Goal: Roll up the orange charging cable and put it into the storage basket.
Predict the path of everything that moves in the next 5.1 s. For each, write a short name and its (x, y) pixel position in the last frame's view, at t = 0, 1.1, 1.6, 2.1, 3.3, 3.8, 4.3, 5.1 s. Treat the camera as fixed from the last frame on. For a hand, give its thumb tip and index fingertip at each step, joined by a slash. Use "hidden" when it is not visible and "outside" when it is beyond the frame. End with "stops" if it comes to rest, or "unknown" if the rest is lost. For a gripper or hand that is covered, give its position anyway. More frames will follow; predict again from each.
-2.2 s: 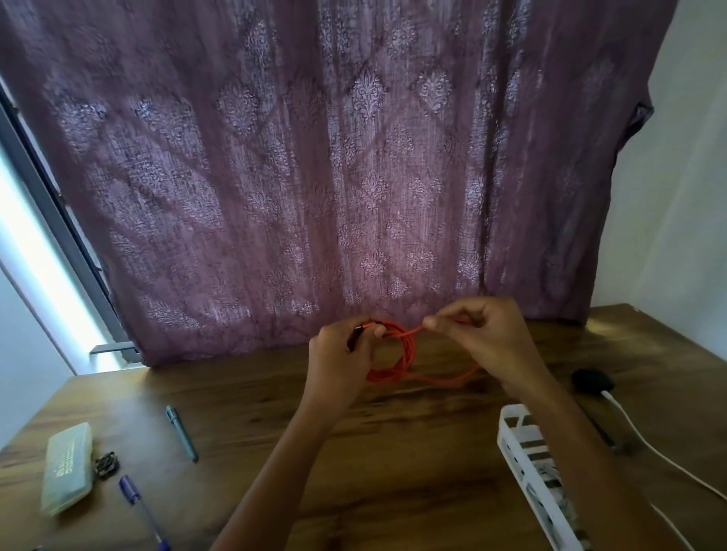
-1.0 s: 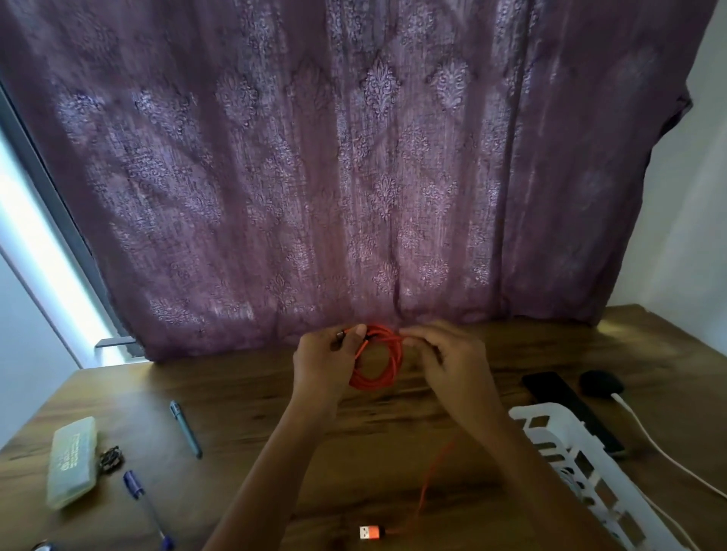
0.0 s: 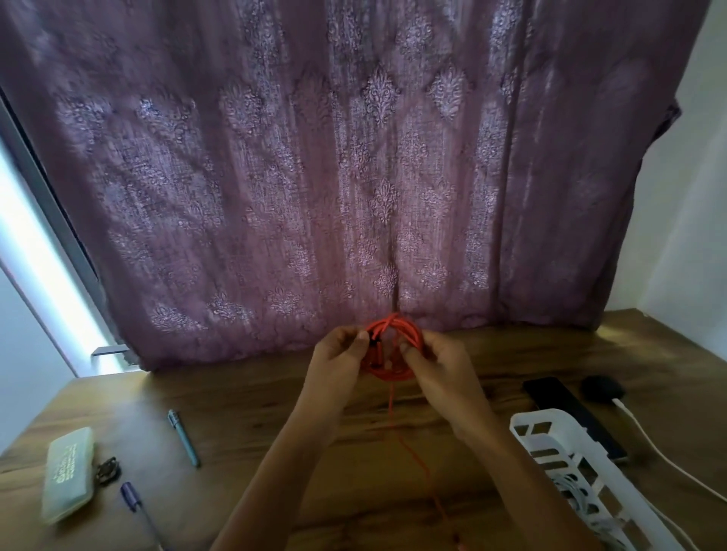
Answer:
orange charging cable: (392, 347) (390, 348) (397, 361) (379, 346) (381, 329) (387, 359) (393, 376) (376, 359)
left hand: (364, 335)/(375, 328) (375, 330)/(382, 326) (387, 342)/(401, 330) (362, 328)/(371, 318) (366, 329)/(368, 318) (387, 338)/(382, 315) (387, 346)/(389, 342) (370, 328)/(369, 320)
right hand: (399, 343)/(388, 346) (397, 351)/(405, 340) (407, 326)/(429, 349) (433, 321)/(439, 339) (410, 329)/(393, 339) (402, 350)/(393, 357) (402, 352)/(399, 366) (386, 351)/(391, 360)

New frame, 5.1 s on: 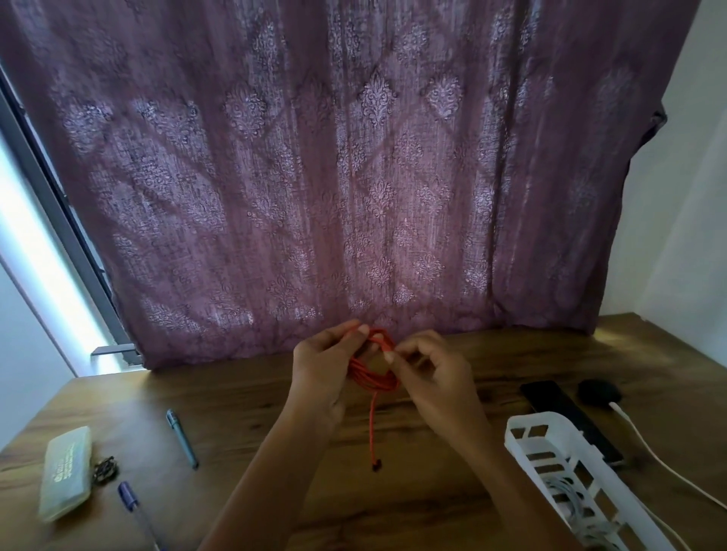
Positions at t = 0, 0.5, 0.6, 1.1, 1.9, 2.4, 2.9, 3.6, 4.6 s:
orange charging cable: (373, 360) (385, 366) (383, 364) (381, 355) (394, 377) (398, 380) (407, 383) (373, 349) (380, 343)
left hand: (367, 329)/(366, 321) (370, 344)/(371, 327) (367, 343)/(369, 327) (358, 338)/(360, 321) (377, 359)/(384, 354) (385, 373)/(390, 335) (393, 382)/(401, 332) (367, 352)/(352, 306) (379, 350)/(350, 305)
right hand: (382, 352)/(387, 361) (398, 324)/(408, 324) (401, 323)/(414, 323) (417, 321)/(422, 339) (426, 306)/(420, 322) (420, 312)/(412, 323) (407, 320)/(402, 331) (401, 336)/(390, 337) (392, 349)/(400, 348)

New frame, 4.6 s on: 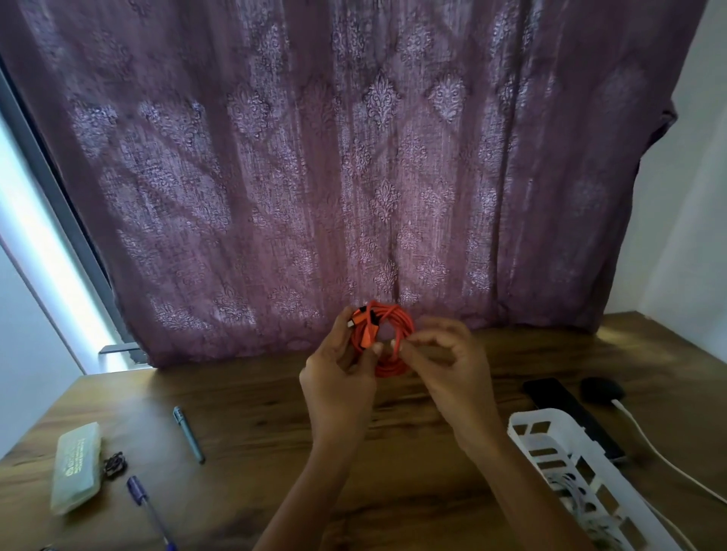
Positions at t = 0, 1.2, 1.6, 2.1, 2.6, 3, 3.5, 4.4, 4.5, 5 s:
orange charging cable: (383, 339) (396, 373) (392, 357) (382, 365) (389, 359) (373, 364) (385, 360) (389, 362) (387, 361) (389, 343)
left hand: (382, 346)/(353, 301) (385, 351)/(390, 345) (378, 344)/(392, 347) (372, 345)/(379, 354) (384, 358)/(389, 348) (365, 366)/(374, 356) (370, 373)/(374, 357) (383, 372)/(382, 323) (382, 369)/(380, 323) (387, 356)/(377, 310)
right hand: (395, 345)/(403, 343) (405, 333)/(390, 339) (413, 339)/(398, 331) (397, 357)/(405, 342) (403, 348)/(416, 333) (387, 351)/(387, 335) (398, 339)/(399, 329) (401, 344)/(399, 333) (404, 341)/(408, 323) (402, 366)/(395, 336)

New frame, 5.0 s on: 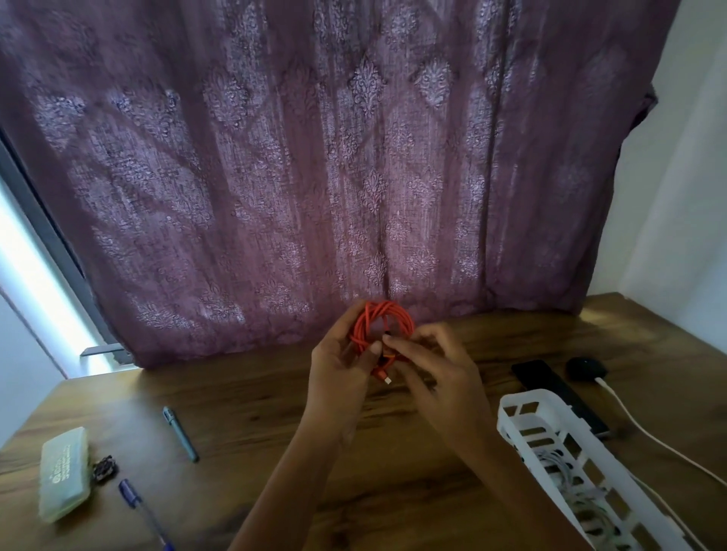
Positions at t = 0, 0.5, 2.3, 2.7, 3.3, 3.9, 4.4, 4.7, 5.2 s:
orange charging cable: (383, 333) (448, 344) (479, 448) (693, 344) stops
white plastic storage basket: (571, 473) (571, 473) (571, 473) (692, 476) outside outside outside outside outside
left hand: (381, 345)/(369, 300) (449, 352)/(436, 305) unknown
right hand: (396, 355)/(389, 325) (468, 352)/(474, 346) (542, 416)/(532, 416) (578, 430)/(571, 409) (658, 523)/(633, 495) outside outside outside outside

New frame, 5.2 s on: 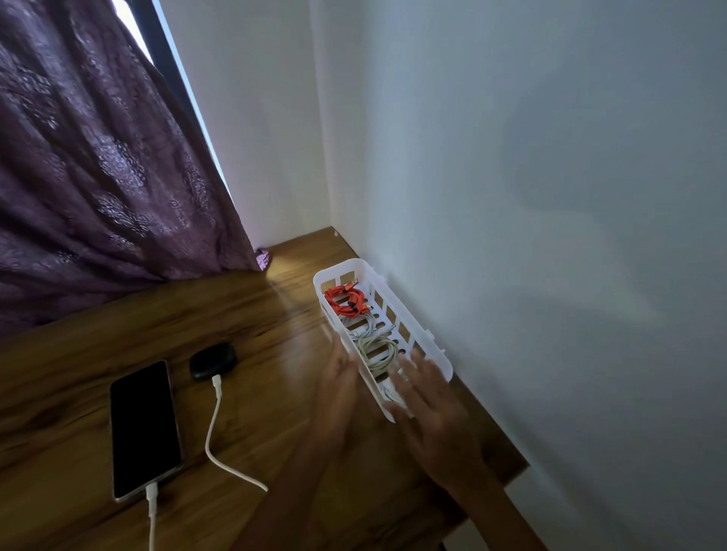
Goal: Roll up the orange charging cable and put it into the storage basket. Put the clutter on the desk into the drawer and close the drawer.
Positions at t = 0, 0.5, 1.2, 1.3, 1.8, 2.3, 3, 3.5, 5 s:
white plastic storage basket: (378, 334) (392, 329) (374, 324) stops
left hand: (356, 357)/(351, 326) (372, 348)/(363, 320) (334, 381)/(313, 338) (290, 409)/(262, 361) outside unknown
right hand: (388, 397)/(391, 366) (404, 403)/(395, 372) (363, 409)/(367, 374) (321, 430)/(324, 389) outside unknown

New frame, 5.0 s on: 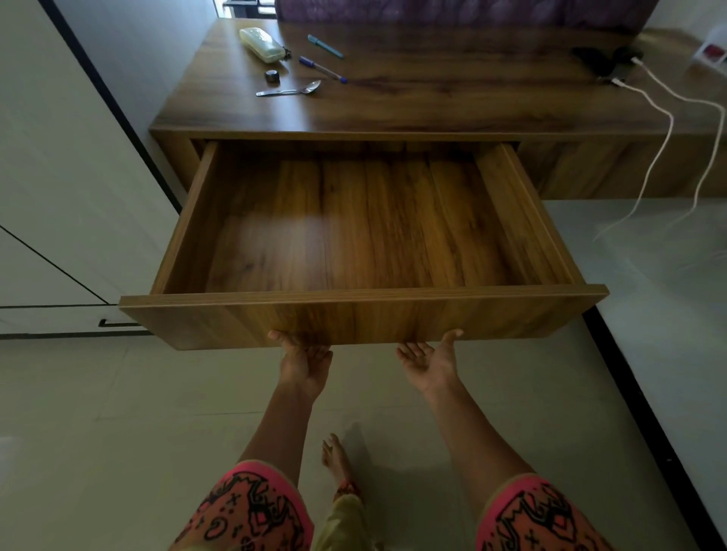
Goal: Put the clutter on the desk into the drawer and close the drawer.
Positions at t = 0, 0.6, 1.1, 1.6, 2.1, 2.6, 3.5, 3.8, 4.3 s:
metal spoon: (291, 91) (291, 91) (291, 91) (293, 85) (298, 102) (332, 94) (467, 227) (474, 238) (475, 244)
clear pen with dark blue cap: (323, 69) (323, 69) (323, 69) (323, 69) (322, 70) (361, 65) (491, 220) (491, 228) (491, 207)
left hand: (274, 327)/(304, 339) (360, 262)/(385, 273) (293, 60)/(308, 76) (278, 75)/(276, 70) (286, 94)/(283, 95) (327, 102)/(325, 108) (464, 251)/(462, 254) (470, 262)/(462, 263) (397, 169)/(398, 174)
right hand: (459, 325)/(415, 345) (427, 263)/(403, 275) (390, 41)/(376, 55) (327, 53)/(331, 57) (336, 75)/(338, 81) (367, 91)/(369, 94) (498, 237)/(496, 240) (499, 251)/(496, 254) (416, 166)/(419, 150)

